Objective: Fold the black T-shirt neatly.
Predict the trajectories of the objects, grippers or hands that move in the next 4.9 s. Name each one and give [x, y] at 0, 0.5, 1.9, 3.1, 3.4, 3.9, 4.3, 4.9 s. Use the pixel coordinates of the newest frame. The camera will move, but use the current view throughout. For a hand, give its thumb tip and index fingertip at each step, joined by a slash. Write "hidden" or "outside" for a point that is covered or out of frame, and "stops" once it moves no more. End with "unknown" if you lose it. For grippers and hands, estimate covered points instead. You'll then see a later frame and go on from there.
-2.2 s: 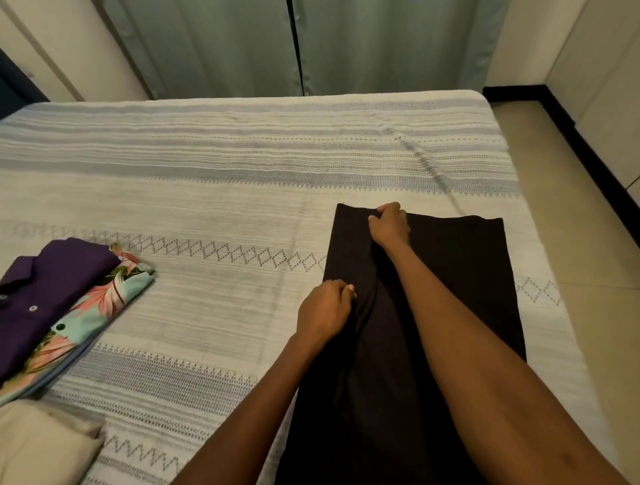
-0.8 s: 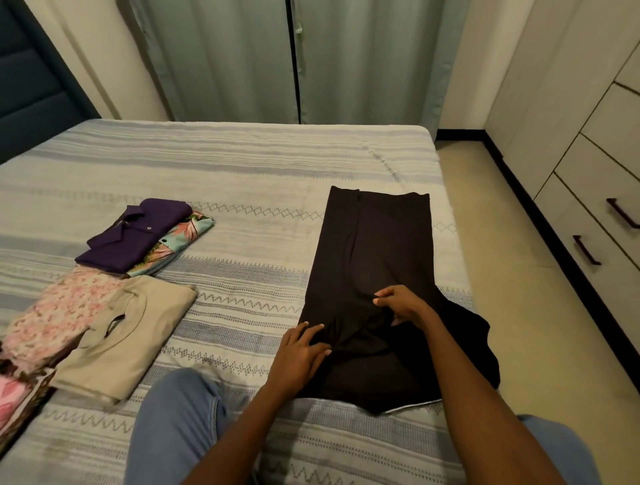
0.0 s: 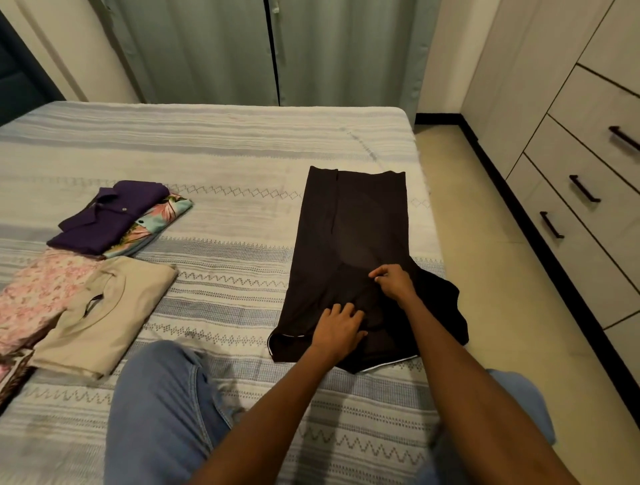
black T-shirt: [358, 268] [361, 267] [363, 268] [371, 267] [343, 266] [332, 268] stops
left hand: [364, 332]/[358, 316] [351, 304]/[352, 311] [315, 328]/[308, 305] [423, 254]/[421, 256] [367, 250]/[360, 254] [344, 267]/[342, 265] [336, 268]/[337, 252] [344, 231]/[345, 231]
right hand: [379, 279]/[369, 279] [367, 278]/[376, 282] [366, 314]/[370, 301] [416, 332]/[418, 339] [327, 330]/[329, 341] [315, 332]/[322, 341] [332, 322]/[331, 322] [374, 239]/[369, 238]

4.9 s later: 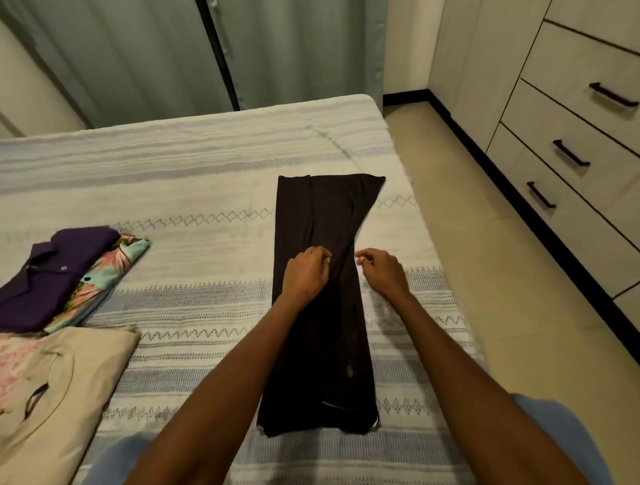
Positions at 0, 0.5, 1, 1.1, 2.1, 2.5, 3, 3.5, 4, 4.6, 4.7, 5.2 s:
black T-shirt: [322, 300] [318, 260] [324, 245] [324, 247] [323, 247] [323, 258] [323, 295] [317, 300] [312, 315] [313, 308] [313, 314] [323, 350]
left hand: [325, 256]/[326, 254] [367, 222]/[355, 214] [327, 194]/[331, 206] [318, 192]/[320, 205] [323, 179]/[313, 185] [321, 182]/[310, 186] [325, 250]/[314, 258] [297, 308]/[299, 307] [272, 426]/[262, 359] [258, 417]/[279, 387] [265, 411]/[277, 389] [273, 394]/[278, 398]
right hand: [362, 259]/[356, 257] [376, 196]/[376, 195] [341, 161]/[339, 161] [351, 167]/[346, 164] [342, 179]/[348, 174] [344, 184]/[352, 173] [348, 251]/[353, 243] [353, 317]/[363, 305] [377, 404]/[363, 371] [378, 405]/[354, 375] [373, 405]/[364, 377] [380, 381]/[372, 377]

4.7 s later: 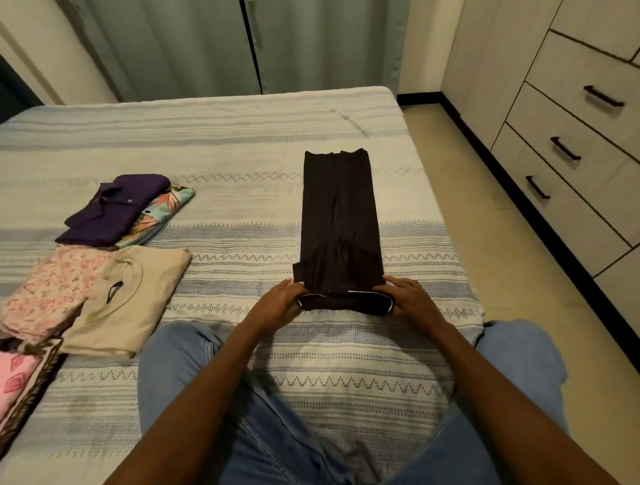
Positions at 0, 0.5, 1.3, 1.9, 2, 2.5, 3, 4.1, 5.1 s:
black T-shirt: [340, 235] [348, 258] [345, 230] [343, 229] [343, 228] [342, 214] [343, 211] [353, 247] [342, 305]
left hand: [298, 305]/[307, 291] [309, 284]/[311, 290] [307, 192]/[310, 197] [309, 172]/[305, 175] [308, 170]/[303, 174] [325, 204]/[322, 202] [314, 249]/[315, 242] [269, 121]/[281, 153] [299, 321]/[312, 319]
right hand: [383, 303]/[376, 289] [390, 284]/[384, 283] [377, 197]/[373, 203] [370, 176]/[372, 177] [370, 174]/[372, 176] [357, 203]/[370, 192] [379, 265]/[371, 244] [416, 135]/[412, 129] [378, 323]/[381, 331]

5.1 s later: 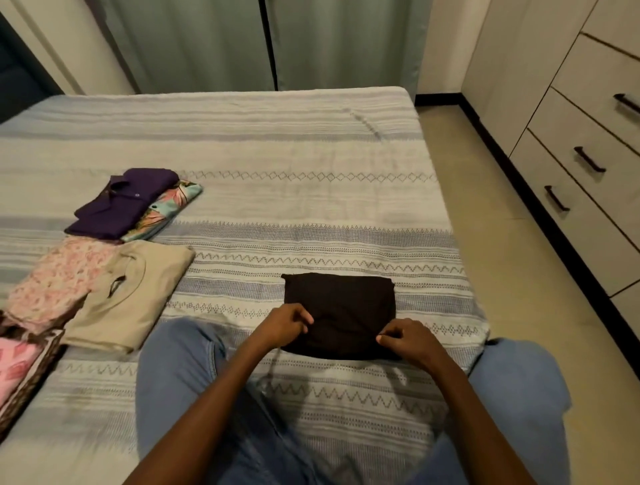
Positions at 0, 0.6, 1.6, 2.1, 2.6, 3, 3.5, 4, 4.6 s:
black T-shirt: [340, 315] [337, 318] [288, 286] [95, 248] [128, 287] stops
left hand: [295, 328]/[309, 327] [323, 300]/[309, 274] [246, 269]/[244, 262] [28, 263]/[22, 251] [138, 322]/[128, 315] [159, 282]/[161, 279] [303, 226]/[282, 218] [339, 191]/[315, 187] [337, 203]/[314, 195]
right hand: [376, 336]/[379, 344] [337, 308]/[348, 285] [299, 249]/[296, 244] [100, 210]/[81, 202] [183, 288]/[153, 269] [201, 275]/[189, 252] [325, 218]/[330, 205] [346, 178]/[352, 165] [346, 180]/[352, 167]

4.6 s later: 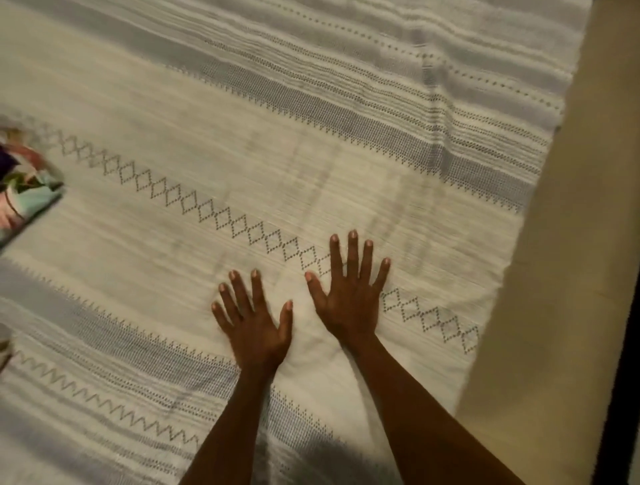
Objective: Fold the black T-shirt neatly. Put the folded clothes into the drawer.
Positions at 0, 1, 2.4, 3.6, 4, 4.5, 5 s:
left hand: [284, 303]/[249, 276] outside outside outside outside outside outside
right hand: [313, 272]/[341, 239] outside outside outside outside outside outside

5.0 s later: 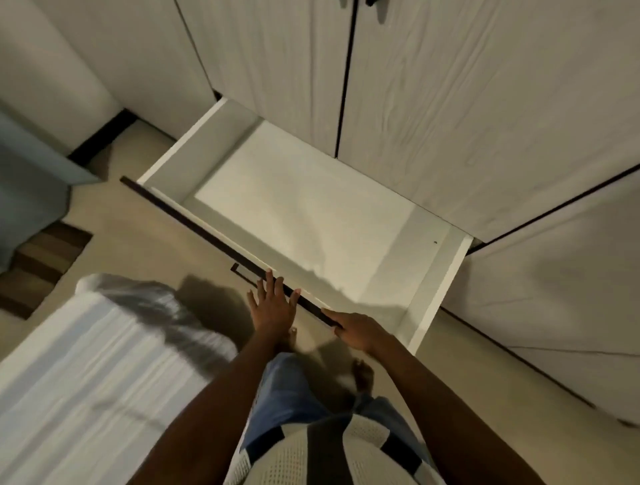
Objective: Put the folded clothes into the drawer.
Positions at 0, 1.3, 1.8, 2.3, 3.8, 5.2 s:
black T-shirt: outside outside outside outside outside [359, 284]
folded beige shirt: outside outside outside outside outside [366, 310]
light wood drawer with black handle: [305, 225] [280, 229] stops
left hand: [298, 289]/[279, 276] outside outside outside outside [333, 303]/[334, 287]
right hand: [336, 325]/[325, 305] outside outside outside outside [404, 305]/[394, 286]

